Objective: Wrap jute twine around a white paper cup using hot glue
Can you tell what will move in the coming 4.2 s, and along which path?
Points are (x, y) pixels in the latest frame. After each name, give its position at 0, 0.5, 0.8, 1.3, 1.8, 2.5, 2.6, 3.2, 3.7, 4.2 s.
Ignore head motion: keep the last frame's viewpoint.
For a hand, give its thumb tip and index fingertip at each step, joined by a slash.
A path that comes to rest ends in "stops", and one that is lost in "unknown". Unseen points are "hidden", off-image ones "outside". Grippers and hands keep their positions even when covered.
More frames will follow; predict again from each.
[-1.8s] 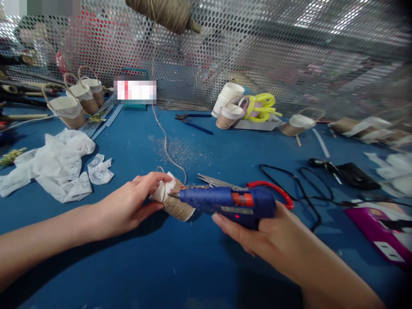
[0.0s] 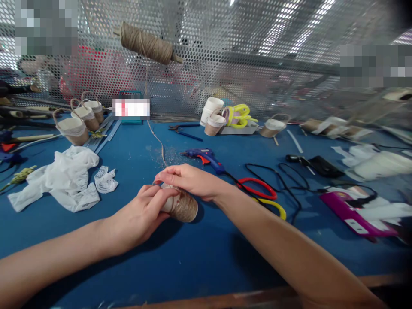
twine-wrapped white paper cup: (180, 204) (179, 203) (181, 208) (185, 211) (186, 211) (186, 210) (186, 206) (178, 200) stops
strand of jute twine: (164, 160) (168, 163) (170, 163) (171, 165) (172, 166) (172, 170) (171, 168) (170, 165) (169, 168) (168, 170)
left hand: (165, 209)/(178, 195) (166, 208)/(170, 184) (169, 211)/(175, 189) (170, 219)/(179, 194) (170, 220)/(179, 195) (167, 221)/(178, 194) (167, 219)/(176, 191) (160, 183)/(157, 188) (163, 185)/(155, 187) (165, 189)/(155, 192)
right hand: (157, 175)/(155, 185) (180, 173)/(183, 176) (186, 175)/(189, 179) (184, 179)/(187, 184) (182, 181)/(186, 187) (181, 180)/(185, 190) (182, 177)/(186, 187) (185, 179)/(186, 184) (182, 183)/(185, 188) (180, 185)/(183, 190)

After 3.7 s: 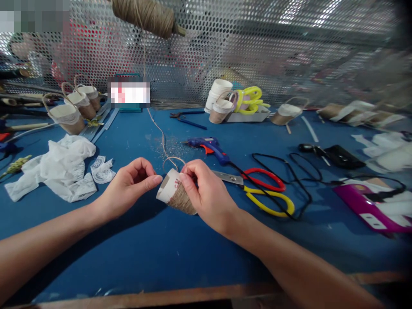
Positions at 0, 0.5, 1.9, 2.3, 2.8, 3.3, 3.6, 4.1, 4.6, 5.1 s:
twine-wrapped white paper cup: (176, 192) (175, 194) (176, 196) (173, 195) (179, 193) (178, 190) (174, 185) (174, 182) (172, 182) (170, 181)
blue hot glue gun: (209, 145) (209, 145) (209, 145) (209, 145) (209, 145) (208, 143) (229, 145) (225, 173) (222, 182) (216, 189)
strand of jute twine: (168, 157) (167, 159) (166, 160) (166, 161) (163, 150) stops
left hand: (161, 176)/(153, 178) (163, 180)/(153, 183) (172, 188)/(170, 189) (173, 199)/(168, 198) (169, 197)/(164, 199) (167, 197)/(167, 200) (166, 192)/(163, 195) (166, 184)/(164, 190) (166, 184)/(170, 182) (167, 183)/(172, 180)
right hand: (182, 174)/(185, 178) (180, 176)/(184, 181) (177, 178)/(181, 184) (176, 182)/(179, 188) (211, 147)/(214, 142) (212, 152)/(213, 145) (213, 159)/(214, 160) (213, 187)/(238, 207) (210, 196)/(213, 200) (210, 195)/(208, 198)

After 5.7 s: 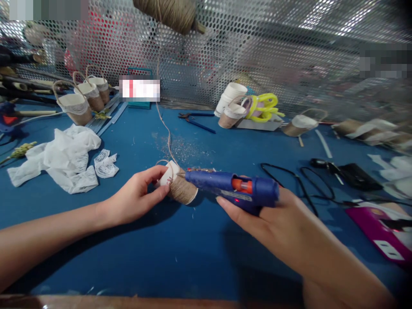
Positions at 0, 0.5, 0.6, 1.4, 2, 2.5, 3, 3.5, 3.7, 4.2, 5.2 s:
blue hot glue gun: (236, 188) (237, 186) (238, 186) (239, 180) (240, 184) (240, 185) (238, 193) (239, 191) (241, 185) (238, 177) (241, 181)
right hand: (221, 199)/(220, 202) (224, 197)/(231, 207) (224, 197)/(232, 206) (227, 191)/(240, 206) (226, 196)/(245, 215) (225, 196)/(237, 210) (223, 202)/(221, 208) (223, 202)/(229, 214) (227, 196)/(239, 211) (223, 187)/(240, 197) (222, 192)/(254, 218)

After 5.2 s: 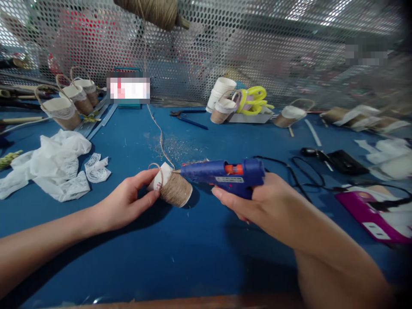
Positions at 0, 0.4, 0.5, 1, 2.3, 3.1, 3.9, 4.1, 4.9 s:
twine-wrapped white paper cup: (173, 186) (174, 186) (174, 187) (174, 187) (171, 186) (173, 187) (174, 189) (174, 189) (176, 196)
blue hot glue gun: (227, 176) (227, 175) (228, 176) (228, 178) (219, 193) (221, 171) (206, 141) (207, 142) (209, 145)
left hand: (159, 189)/(168, 174) (161, 192)/(168, 175) (161, 192)/(169, 175) (161, 192)/(169, 177) (160, 192)/(171, 177) (159, 191)/(168, 181) (159, 194)/(166, 191) (159, 194)/(165, 193) (161, 198)/(171, 191)
right hand: (213, 188)/(245, 212) (214, 189)/(246, 211) (215, 190)/(247, 212) (215, 192)/(245, 214) (211, 204)/(215, 211) (209, 187)/(239, 210) (202, 142)/(204, 147) (202, 144)/(205, 147) (161, 171)/(168, 178)

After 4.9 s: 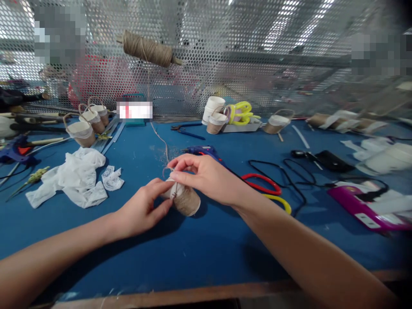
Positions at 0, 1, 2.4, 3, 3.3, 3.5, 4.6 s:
twine-wrapped white paper cup: (183, 197) (188, 199) (180, 202) (182, 205) (184, 207) (185, 208) (183, 205)
strand of jute twine: (167, 163) (173, 167) (169, 172) (162, 178) (166, 176) (165, 175) (163, 178)
left hand: (171, 199)/(178, 194) (175, 202)/(182, 189) (181, 211)/(175, 209) (180, 211)/(176, 211) (181, 213)/(177, 213) (182, 214)/(178, 214) (177, 206)/(173, 208)
right hand: (171, 175)/(176, 180) (188, 175)/(189, 178) (183, 188)/(185, 192) (184, 185)/(187, 192) (187, 183)/(188, 189) (187, 182)/(188, 189) (184, 184)/(184, 187)

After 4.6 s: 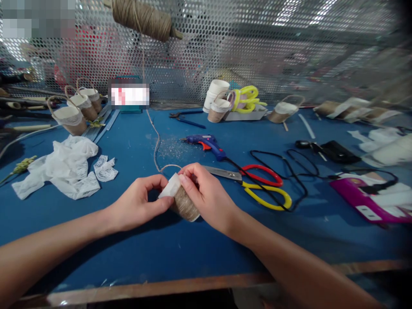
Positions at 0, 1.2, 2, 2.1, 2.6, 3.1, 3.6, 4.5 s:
twine-wrapped white paper cup: (180, 197) (187, 190) (180, 191) (177, 190) (174, 191) (174, 191) (176, 188) (174, 184)
blue hot glue gun: (206, 142) (206, 142) (206, 142) (206, 142) (206, 142) (206, 142) (207, 141) (215, 142)
strand of jute twine: (159, 169) (161, 166) (158, 160) (157, 161) (155, 164) (153, 164) (146, 155) (146, 155)
left hand: (173, 198)/(168, 201) (159, 165)/(157, 177) (171, 182)/(166, 185) (173, 189)/(169, 191) (173, 193)/(173, 197) (173, 193)/(172, 198) (170, 191)/(169, 195) (169, 186)/(167, 190)
right hand: (181, 175)/(181, 179) (188, 161)/(191, 171) (183, 171)/(183, 175) (180, 175)/(183, 179) (176, 181)/(180, 187) (174, 182)/(177, 182) (209, 146)/(211, 143) (212, 158)/(204, 157)

